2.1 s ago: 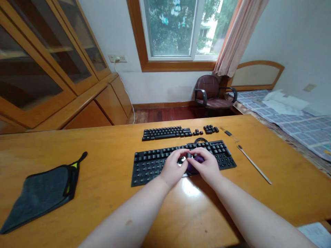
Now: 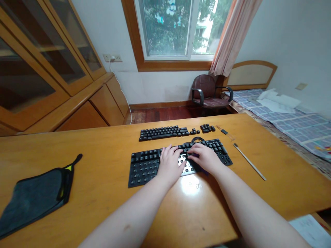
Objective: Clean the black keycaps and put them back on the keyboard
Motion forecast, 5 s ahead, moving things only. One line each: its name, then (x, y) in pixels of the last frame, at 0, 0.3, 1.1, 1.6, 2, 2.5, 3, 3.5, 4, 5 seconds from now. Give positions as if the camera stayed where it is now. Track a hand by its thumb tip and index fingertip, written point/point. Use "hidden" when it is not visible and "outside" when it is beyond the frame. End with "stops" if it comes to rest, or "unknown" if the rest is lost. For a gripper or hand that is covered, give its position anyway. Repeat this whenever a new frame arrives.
purple cleaning cloth: hidden hidden hidden (202, 161) (199, 149) (190, 141) (189, 139) (188, 163) (193, 158) (184, 159)
black keycap: hidden hidden hidden hidden hidden hidden (178, 127) (185, 152) (184, 154) (182, 152)
left hand: (184, 162)/(183, 151) (185, 162)/(186, 151) (184, 162)/(187, 155) (183, 160)/(183, 148) (183, 160)/(182, 148) (182, 160)/(182, 148) (182, 161)/(181, 149) (182, 156)/(183, 148) (183, 157)/(184, 152) (181, 154)/(181, 152)
right hand: (189, 156)/(188, 153) (189, 156)/(188, 154) (191, 155)/(190, 157) (199, 145)/(196, 143) (187, 124)/(188, 123) (177, 127)/(180, 126) (177, 125)/(180, 125) (186, 148)/(186, 151) (198, 150)/(193, 147) (186, 154)/(183, 149)

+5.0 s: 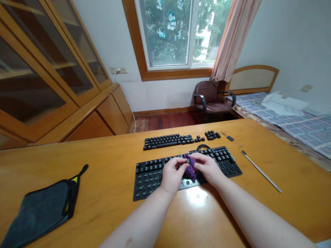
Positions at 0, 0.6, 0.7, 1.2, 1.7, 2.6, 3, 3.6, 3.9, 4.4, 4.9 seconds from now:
purple cleaning cloth: (190, 169) (192, 172) (192, 171) (193, 170) (192, 170) (192, 171) (193, 170) (192, 171) (193, 172) (193, 171) (197, 174)
right hand: (192, 164)/(188, 158) (191, 164)/(189, 163) (192, 163)/(191, 164) (192, 162)/(191, 161) (192, 161)/(190, 158) (192, 162)/(191, 162) (193, 161)/(192, 162) (189, 166)/(190, 159) (191, 163)/(192, 163) (189, 165)/(193, 165) (194, 162)/(197, 164)

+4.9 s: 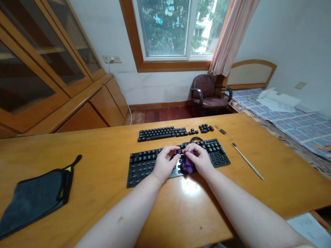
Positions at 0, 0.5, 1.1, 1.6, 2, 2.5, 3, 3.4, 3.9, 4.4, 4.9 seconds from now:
black keycap: (180, 152) (183, 156) (181, 156) (192, 145) (182, 154) (182, 155) (182, 156) (182, 156) hidden hidden hidden
left hand: (180, 156)/(180, 149) (183, 158)/(182, 149) (179, 153)/(181, 148) (175, 154)/(179, 152) (176, 155)/(179, 154) (178, 157)/(181, 156) (179, 158)/(182, 158) (180, 158)/(182, 157) (178, 158)/(181, 154) (176, 154)/(178, 150) (169, 126)/(167, 125)
right hand: (186, 153)/(188, 154) (182, 159)/(178, 154) (181, 158)/(180, 153) (192, 148)/(191, 144) (185, 157)/(183, 154) (185, 157)/(181, 154) (189, 154)/(184, 152) (184, 155)/(182, 157) (197, 144)/(194, 144) (195, 146)/(191, 146) (193, 147)/(189, 148)

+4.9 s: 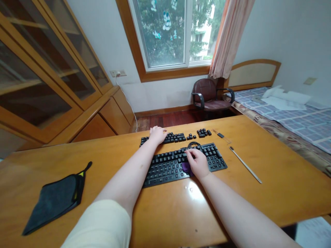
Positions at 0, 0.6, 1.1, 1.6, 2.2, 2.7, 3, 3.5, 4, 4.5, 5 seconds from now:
purple cleaning cloth: (186, 167) (186, 167) (186, 167) (186, 167) (187, 167) (179, 157) (182, 162) (178, 163) (180, 167) (181, 168) (181, 171)
black keycap: hidden hidden (178, 128) (170, 158) (170, 157) (171, 156) (174, 157) (171, 157) (173, 157) (169, 157) (179, 164)
left hand: (168, 132)/(166, 132) (174, 132)/(173, 133) (179, 127)/(180, 127) (171, 159)/(170, 153) (171, 159)/(171, 154) (170, 159)/(170, 153) (173, 160)/(174, 155) (171, 159)/(171, 154) (173, 160)/(173, 155) (170, 159)/(170, 154) (179, 167)/(180, 162)
right hand: (188, 152)/(185, 153) (189, 151)/(186, 152) (188, 150)/(185, 151) (184, 153)/(184, 152) (193, 164)/(189, 164) (187, 156)/(186, 156) (187, 154)/(188, 154) (183, 165)/(182, 169) (182, 158)/(182, 156) (182, 157)/(181, 157) (181, 157)/(180, 159)

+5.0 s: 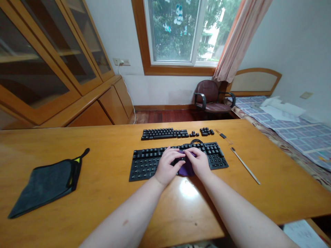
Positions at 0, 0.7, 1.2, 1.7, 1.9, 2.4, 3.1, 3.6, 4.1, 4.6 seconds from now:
black keycap: (184, 158) (179, 153) stops
left hand: (184, 161)/(185, 157) (178, 155)/(179, 151) (178, 155)/(181, 150) (178, 155)/(179, 152) (179, 155)/(179, 151) (179, 156)/(181, 153) (181, 157)/(180, 152) (182, 158)/(178, 152) (180, 156)/(179, 154) (180, 156)/(179, 155)
right hand: (186, 152)/(184, 154) (185, 153)/(181, 152) (181, 157)/(180, 153) (181, 156)/(180, 152) (182, 157)/(180, 152) (183, 156)/(181, 153) (184, 154)/(183, 153) (182, 156)/(181, 153) stops

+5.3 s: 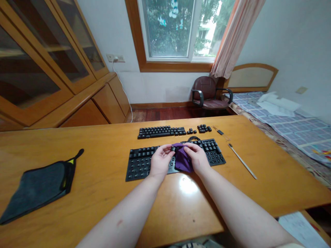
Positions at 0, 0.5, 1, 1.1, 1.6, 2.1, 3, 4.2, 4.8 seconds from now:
left hand: (175, 152)/(171, 147) (178, 157)/(173, 150) (178, 157)/(173, 150) (177, 156)/(174, 151) (174, 152)/(174, 147) (178, 156)/(178, 150) (175, 156)/(176, 151) (175, 155)/(177, 152) (177, 159)/(181, 156)
right hand: (184, 148)/(182, 146) (179, 154)/(180, 152) (180, 153)/(182, 150) (181, 152)/(183, 149) (182, 152)/(182, 149) (180, 155)/(178, 153) (193, 144)/(194, 142) (190, 145)/(191, 143) (190, 146)/(190, 144)

